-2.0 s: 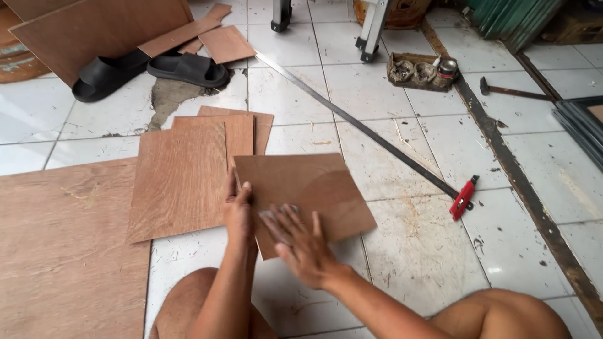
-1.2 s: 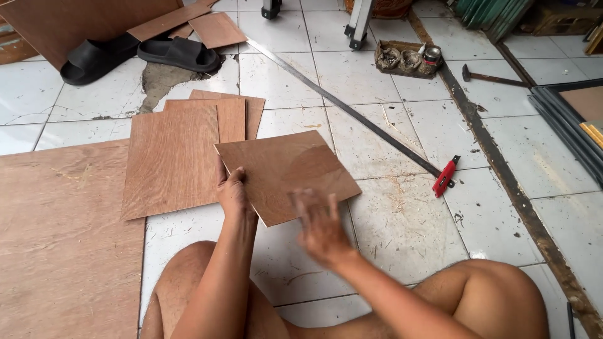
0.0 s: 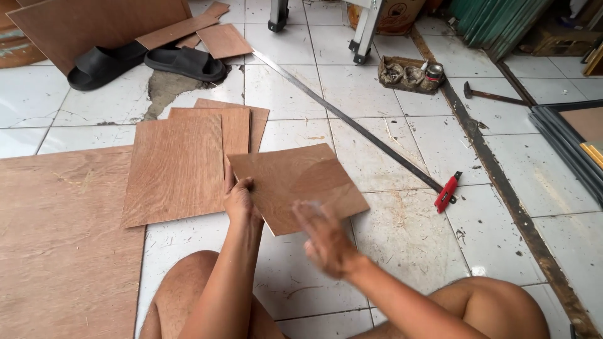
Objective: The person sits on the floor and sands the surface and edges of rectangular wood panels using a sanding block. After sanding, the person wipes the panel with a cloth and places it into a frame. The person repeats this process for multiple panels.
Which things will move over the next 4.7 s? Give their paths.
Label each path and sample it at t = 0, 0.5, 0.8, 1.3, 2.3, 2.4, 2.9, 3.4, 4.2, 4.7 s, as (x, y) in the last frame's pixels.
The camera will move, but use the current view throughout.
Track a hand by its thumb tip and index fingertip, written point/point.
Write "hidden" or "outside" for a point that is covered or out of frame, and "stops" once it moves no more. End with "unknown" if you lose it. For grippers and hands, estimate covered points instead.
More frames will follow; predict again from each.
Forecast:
small plywood panel with oval grain mark: (297, 186) (290, 182) (306, 191) (304, 193) (313, 192) (316, 184) (313, 152) (298, 187) (304, 190) (306, 189)
piece of sandpaper: (309, 210) (316, 208) (296, 219) (353, 186) (369, 153) (377, 150) (336, 228) (331, 211) (323, 183) (350, 174)
left hand: (248, 183)/(229, 167) (247, 179)/(223, 163) (259, 182)/(238, 163) (266, 182)/(245, 162) (265, 172)/(253, 143) (252, 165)/(231, 142) (236, 185)/(269, 163) (263, 189)/(262, 181) (256, 182)/(256, 181) (257, 180)/(255, 178)
right hand: (305, 242)/(292, 206) (311, 239)/(307, 202) (303, 244)/(284, 212) (342, 186)/(346, 172) (357, 154)/(356, 153) (364, 151)/(363, 149) (346, 196)/(343, 202) (342, 186)/(351, 154) (311, 195)/(304, 172) (345, 178)/(336, 160)

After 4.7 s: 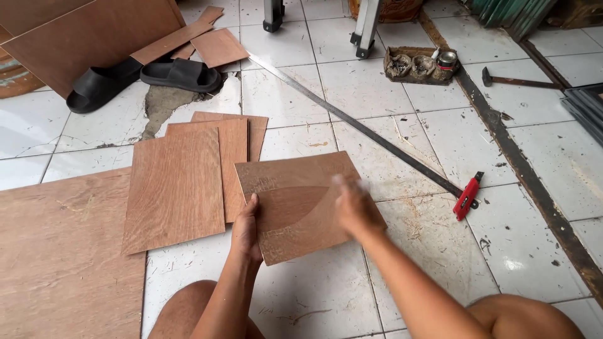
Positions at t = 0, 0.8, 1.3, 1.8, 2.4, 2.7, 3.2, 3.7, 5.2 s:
small plywood panel with oval grain mark: (306, 205) (295, 202) (306, 203) (298, 208) (315, 210) (304, 215) (298, 207) (292, 200) (367, 217)
piece of sandpaper: (352, 189) (339, 152) (286, 169) (304, 153) (263, 149) (293, 181) (371, 225) (404, 224) hidden
left hand: (253, 200)/(252, 197) (250, 192)/(260, 194) (250, 197)/(265, 196) (252, 199)/(256, 187) (269, 208)/(264, 184) (266, 204)/(256, 190) (248, 202)/(248, 195) (233, 203)/(237, 198) (238, 171)/(240, 197)
right hand: (347, 193)/(336, 174) (328, 155)/(328, 140) (273, 181)/(265, 158) (300, 163)/(286, 143) (269, 163)/(244, 142) (295, 208)/(274, 182) (374, 245)/(360, 213) (393, 244)/(399, 216) (458, 220)/(442, 217)

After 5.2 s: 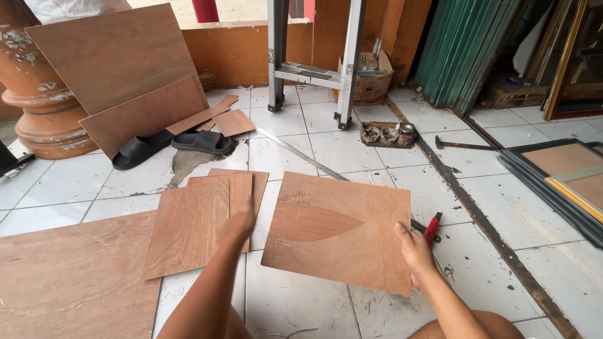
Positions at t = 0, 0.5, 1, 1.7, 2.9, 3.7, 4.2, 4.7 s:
small plywood panel with oval grain mark: (339, 232) (319, 189) (302, 217) (376, 218) (479, 228) (327, 185) (327, 203) (327, 201)
pale gray picture frame: hidden hidden hidden hidden outside (349, 207) (324, 205) (324, 205)
left hand: (247, 197)/(247, 222) (284, 181)/(291, 187) (252, 198)/(228, 197) (329, 206)/(305, 208) (415, 230)/(423, 234) (312, 233)/(315, 224) (315, 242)/(317, 237) (320, 235)/(321, 254)
right hand: (400, 227)/(394, 230) (298, 216)/(294, 188) (353, 212)/(352, 202) (429, 219)/(427, 215) outside (399, 220)/(380, 229) (374, 220)/(364, 229) (373, 215)/(367, 222)

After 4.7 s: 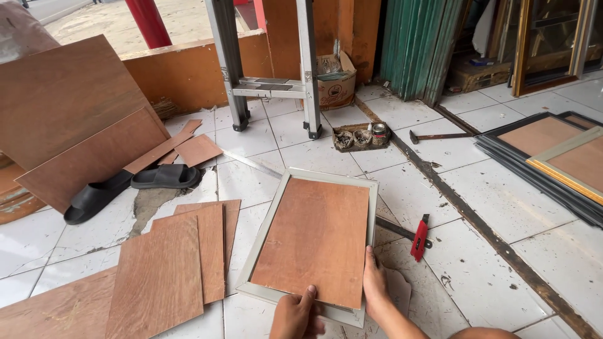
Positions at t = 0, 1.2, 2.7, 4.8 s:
small plywood panel with oval grain mark: (314, 240) (290, 267) (295, 263) outside
pale gray picture frame: (311, 243) (293, 269) (295, 266) outside
left hand: (311, 285)/(315, 312) (249, 298)/(250, 299) (246, 285)/(247, 303) unknown
right hand: (370, 249)/(364, 254) (343, 269)/(339, 266) (342, 263)/(342, 262) outside

